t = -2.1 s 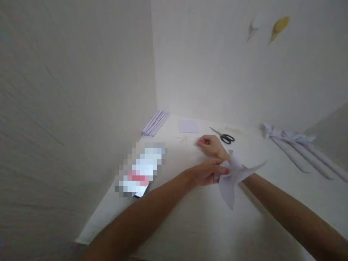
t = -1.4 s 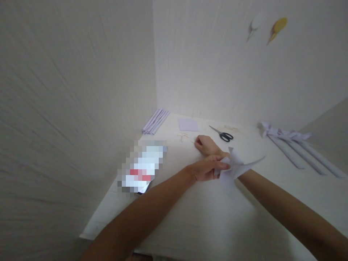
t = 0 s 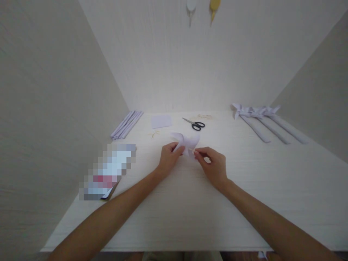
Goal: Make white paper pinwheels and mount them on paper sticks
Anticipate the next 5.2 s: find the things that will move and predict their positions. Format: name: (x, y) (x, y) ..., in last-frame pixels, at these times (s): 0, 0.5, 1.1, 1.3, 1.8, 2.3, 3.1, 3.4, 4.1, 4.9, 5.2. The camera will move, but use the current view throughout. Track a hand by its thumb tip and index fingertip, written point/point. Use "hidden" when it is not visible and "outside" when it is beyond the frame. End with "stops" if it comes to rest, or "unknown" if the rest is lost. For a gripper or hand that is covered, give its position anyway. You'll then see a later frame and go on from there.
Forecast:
right hand: (196, 154)/(194, 154) (195, 153)/(195, 156) (195, 153)/(195, 157) (194, 154)/(195, 157) (194, 154)/(195, 158) stops

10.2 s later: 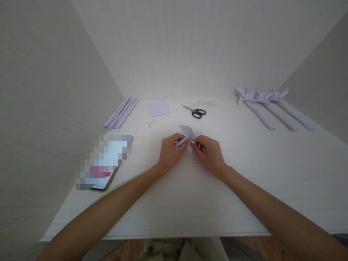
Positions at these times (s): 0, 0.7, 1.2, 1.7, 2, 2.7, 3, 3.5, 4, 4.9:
white paper pinwheel head: (190, 136) (191, 136) (191, 136) (191, 136) (192, 137) (193, 136) (193, 135) (194, 138) (195, 136) (200, 136)
left hand: (187, 141)/(188, 141) (188, 141)/(189, 141) (189, 141)/(189, 142) (189, 142)/(190, 142) (188, 142)/(189, 142) (190, 141)/(191, 140) (187, 142)/(191, 139) (187, 142)/(191, 138) (184, 152)/(197, 137) (180, 144)/(184, 130)
right hand: (193, 144)/(194, 147) (193, 142)/(197, 152) (193, 142)/(195, 151) (192, 141)/(195, 149) (193, 143)/(194, 147) (193, 141)/(193, 144) (194, 141)/(194, 142) (194, 139)/(193, 142) (196, 139)/(199, 139) (203, 136)/(204, 135)

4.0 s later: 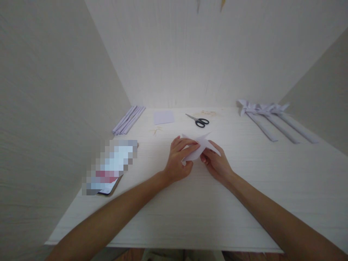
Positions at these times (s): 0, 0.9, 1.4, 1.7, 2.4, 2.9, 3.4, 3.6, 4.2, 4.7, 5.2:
white paper pinwheel head: (200, 146) (204, 145) (207, 144) (205, 146) (200, 149) (207, 145) (219, 142) (213, 143) (213, 148) (211, 148) (208, 149)
rolled white paper stick: hidden hidden hidden hidden hidden (144, 107) (191, 174) (190, 182) (182, 182) (181, 185) (181, 185)
left hand: (188, 160)/(201, 147) (184, 152)/(189, 139) (155, 122)/(157, 122) (145, 110)/(142, 107) (146, 114)/(142, 111) (156, 97)/(156, 97) (196, 146)/(201, 143) (196, 151)/(201, 146) (192, 152)/(195, 148) (196, 156)/(199, 154) (197, 156)/(200, 152)
right hand: (200, 148)/(203, 148) (207, 145)/(208, 144) (209, 145)/(210, 146) (208, 145)/(209, 147) (203, 149)/(205, 150) (211, 142)/(211, 143) (221, 141)/(224, 143) (216, 142)/(217, 141) (216, 151)/(212, 151) (216, 150)/(212, 153) (213, 152)/(211, 155)

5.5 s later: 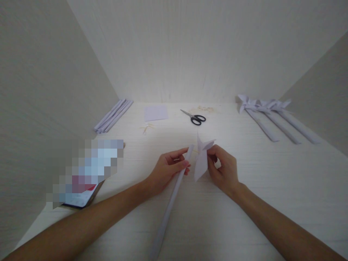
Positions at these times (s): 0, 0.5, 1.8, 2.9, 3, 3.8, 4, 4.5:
white paper pinwheel head: (202, 154) (201, 156) (199, 148) (177, 117) (178, 117) (173, 118) (174, 114) (281, 96)
rolled white paper stick: (172, 199) (174, 205) (174, 208) (185, 172) (185, 172) (188, 172) (192, 165) (305, 140)
left hand: (191, 163)/(192, 149) (192, 165)/(193, 151) (191, 161)/(193, 149) (187, 156)/(189, 147) (188, 156)/(189, 147) (188, 153)/(190, 153) (185, 153)/(185, 144) (186, 155)/(186, 147)
right hand: (208, 156)/(206, 160) (206, 157)/(205, 161) (204, 152)/(204, 156) (184, 170)/(194, 172) (184, 170)/(193, 172) (185, 169)/(193, 166) (191, 165)/(198, 160) (295, 143)/(296, 141)

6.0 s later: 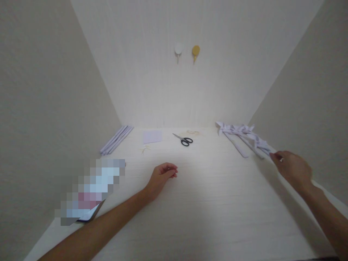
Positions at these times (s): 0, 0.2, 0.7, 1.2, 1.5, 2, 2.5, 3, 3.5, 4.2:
rolled white paper stick: (288, 168) (268, 153) stops
left hand: (177, 171)/(177, 169) (177, 170)/(176, 174) (175, 170)/(174, 177) (154, 146)/(156, 146) (157, 142)/(156, 138) (157, 141)/(157, 138) (157, 140)/(157, 138) (155, 139)/(157, 139) unknown
right hand: (272, 155)/(274, 160) (221, 151)/(228, 160) (174, 158)/(177, 169) (174, 158)/(178, 160) (173, 160)/(177, 161) (173, 160)/(176, 161) stops

